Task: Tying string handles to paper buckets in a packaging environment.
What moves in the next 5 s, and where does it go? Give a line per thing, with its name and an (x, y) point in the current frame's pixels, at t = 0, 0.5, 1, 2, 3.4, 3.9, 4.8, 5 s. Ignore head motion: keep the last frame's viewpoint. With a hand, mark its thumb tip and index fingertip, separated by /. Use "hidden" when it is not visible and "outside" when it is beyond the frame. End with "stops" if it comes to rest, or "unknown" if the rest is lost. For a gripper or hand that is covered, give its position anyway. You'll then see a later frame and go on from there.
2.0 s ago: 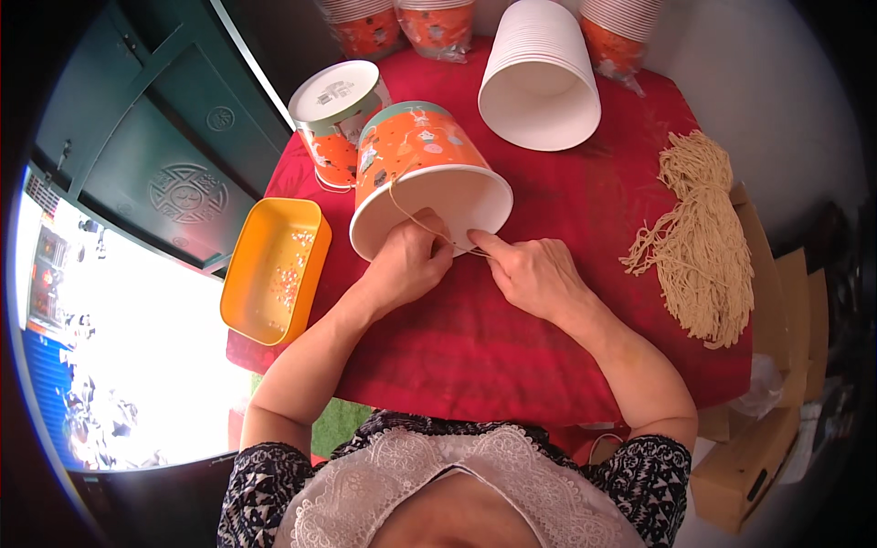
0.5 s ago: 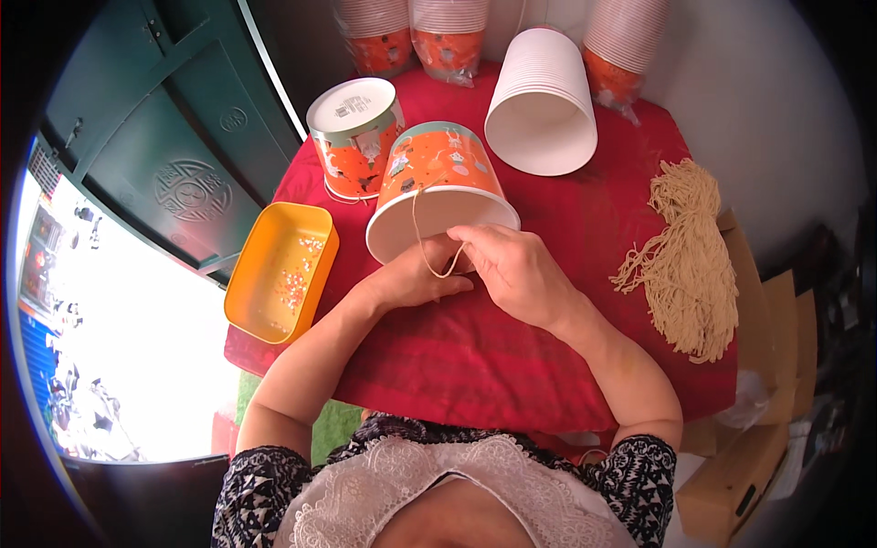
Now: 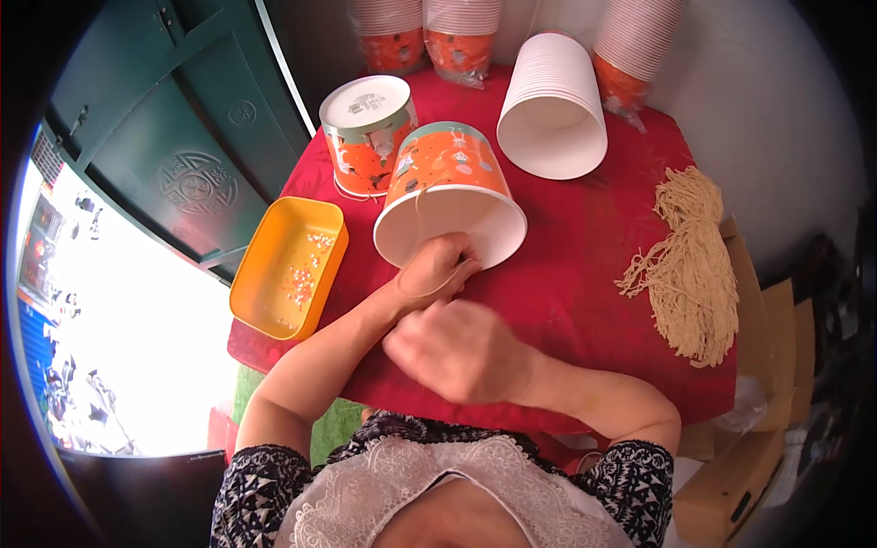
beige string handle: (418, 281) (408, 283) (408, 283) (413, 268) (409, 293) (407, 296) (408, 274) (410, 264)
left hand: (474, 268)/(468, 266) (484, 259)/(480, 264) (483, 260)/(480, 265) (474, 257)/(469, 261) (472, 253)/(471, 247) (474, 259)/(472, 252) (473, 253)/(467, 257) (480, 248)/(477, 259)
right hand: (413, 346)/(405, 334) (505, 242)/(504, 238) (497, 258)/(496, 245) (489, 265)/(490, 261) (494, 245)/(486, 234) (490, 258)/(489, 250) (499, 273)/(496, 267) (498, 272)/(494, 266)

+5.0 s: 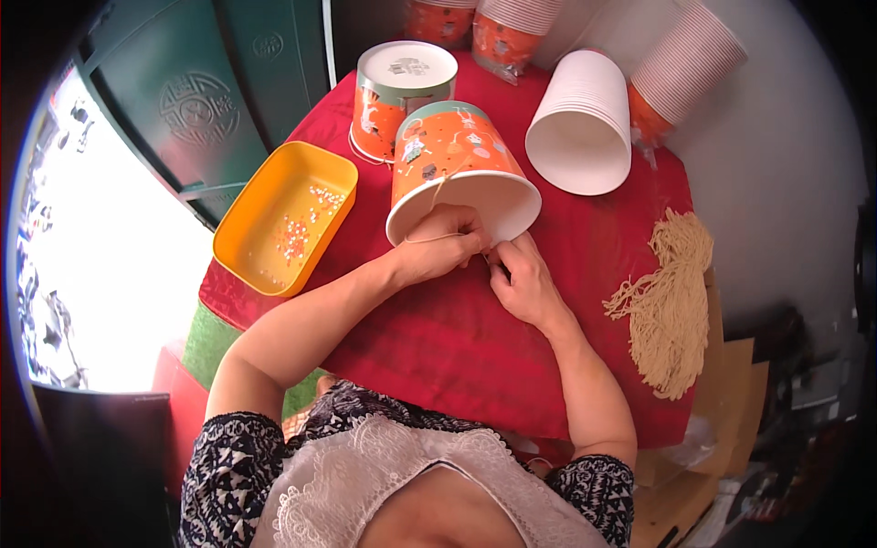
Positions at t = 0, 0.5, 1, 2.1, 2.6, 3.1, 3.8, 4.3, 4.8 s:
orange patterned paper bucket: (459, 175) (460, 171) (464, 167) (449, 159) (465, 166) stops
beige string handle: (414, 240) (434, 241) (443, 257) (434, 247) (456, 259) (480, 241) (484, 242) (477, 246) (477, 244)
left hand: (490, 240)/(483, 250) (493, 240)/(484, 246) (484, 254)/(481, 251) (475, 236)/(472, 234) (496, 245)/(492, 247) (494, 236)/(487, 239) (487, 231)/(486, 239) (479, 238)/(478, 235) (477, 245)/(474, 243)
right hand: (498, 267)/(497, 260) (499, 263)/(498, 260) (494, 259)/(497, 257) (502, 265)/(505, 266) (503, 243)/(504, 231) (514, 242)/(521, 236) (501, 236)/(501, 236) stops

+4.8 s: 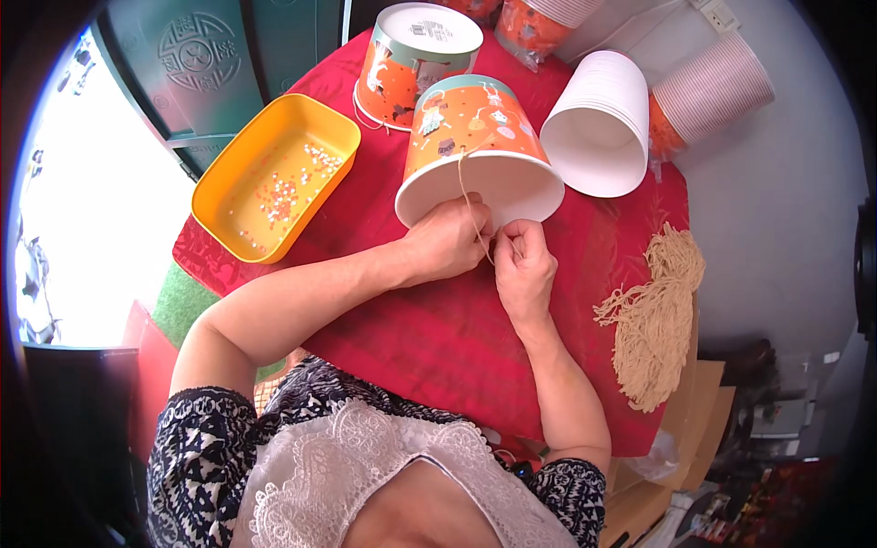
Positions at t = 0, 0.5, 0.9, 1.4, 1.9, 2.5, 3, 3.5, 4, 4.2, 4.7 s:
beige string handle: (480, 238) (478, 234) (476, 237) (474, 243) (472, 239) (467, 236) (472, 232) (465, 231) (456, 246) stops
left hand: (479, 239)/(476, 237) (479, 235)/(480, 236) (477, 238)/(478, 239) (479, 233)/(478, 230) (475, 234)/(475, 232) (475, 235)/(474, 235) (467, 231)/(466, 230) (456, 218)/(457, 214) (462, 233)/(470, 226) (468, 245)/(473, 231) (477, 253)/(479, 232)
right hand: (503, 233)/(508, 232) (498, 237)/(498, 232) (498, 237)/(497, 234) (497, 237)/(491, 235) (493, 236)/(490, 236) (493, 236)/(494, 237) (500, 244)/(496, 238) (509, 245)/(499, 239) (497, 235)/(498, 260) (497, 238)/(495, 262) (499, 238)/(507, 263)

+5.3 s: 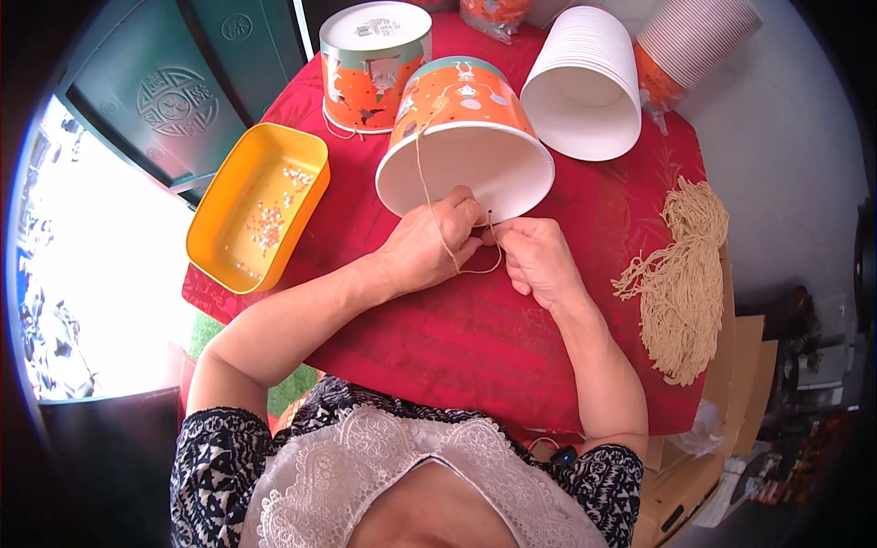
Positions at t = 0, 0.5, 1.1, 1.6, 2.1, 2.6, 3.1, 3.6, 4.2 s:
left hand: (469, 242)/(475, 224) (465, 240)/(474, 222) (472, 245)/(478, 221) (473, 237)/(478, 216) (475, 230)/(477, 211) (473, 227)/(478, 211) (474, 219)/(474, 212) stops
right hand: (499, 232)/(488, 247) (489, 220)/(488, 243) (493, 223)/(485, 238) (494, 221)/(480, 234) (498, 225)/(483, 235) (497, 223)/(480, 231) (498, 221)/(488, 223) (500, 222)/(487, 229) (505, 229)/(499, 240)

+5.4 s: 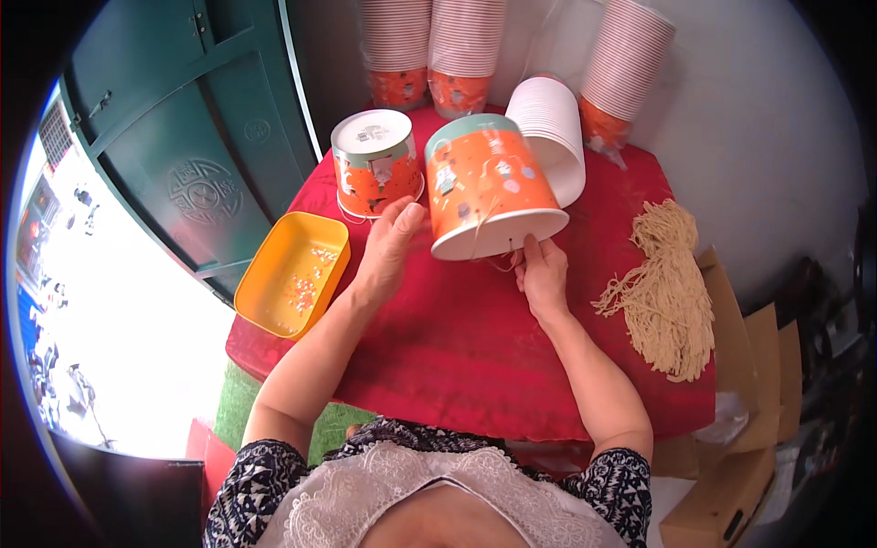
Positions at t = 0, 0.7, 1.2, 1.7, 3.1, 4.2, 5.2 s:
orange patterned paper bucket: (491, 186) (441, 194) (445, 196) (483, 210) (451, 206) (453, 208) (446, 201)
beige string handle: (480, 251) (461, 285) (464, 290) (466, 294) (511, 239) (495, 258) (488, 282)
left hand: (416, 211)/(427, 202) (452, 234)/(393, 192) (469, 253)/(384, 190) (452, 240)/(441, 215) (392, 220)/(430, 203) (407, 220)/(407, 197) (423, 233)/(386, 186)
right hand: (530, 234)/(518, 251) (506, 253)/(503, 251) (479, 270)/(477, 280) (474, 280)/(480, 283) (483, 283)/(477, 262) (535, 245)/(502, 255) (500, 256)/(508, 273)

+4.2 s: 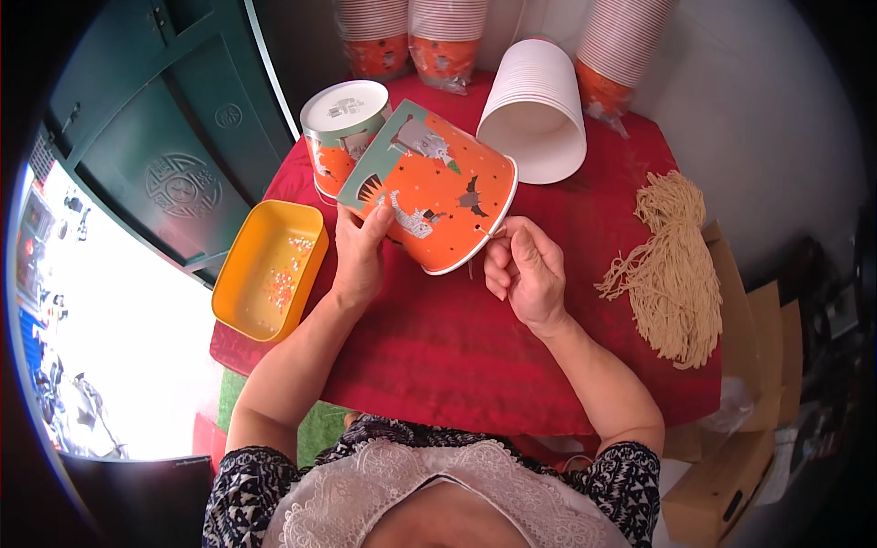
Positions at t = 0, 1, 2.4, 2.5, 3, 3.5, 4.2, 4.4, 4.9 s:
orange patterned paper bucket: (430, 188) (422, 180) (413, 179) (412, 180) (219, 99) (271, 101) (319, 84) (330, 93) (336, 109)
beige string handle: (481, 242) (476, 269) (467, 270) (467, 270) (285, 168) (312, 147) (336, 147) (332, 166) (332, 179)
left hand: (377, 205)/(381, 177) (395, 220)/(355, 167) (374, 202)/(333, 154) (359, 205)/(329, 149) (173, 127)/(147, 106) (227, 104)/(235, 90) (277, 78)/(271, 57) (301, 90)/(282, 55) (313, 111)/(293, 60)
right hand: (526, 227)/(490, 238) (487, 239)/(497, 258) (523, 218)/(484, 235) (525, 218)/(488, 235) (496, 229)/(476, 248) (488, 240)/(474, 259) (480, 248)/(472, 262) stops

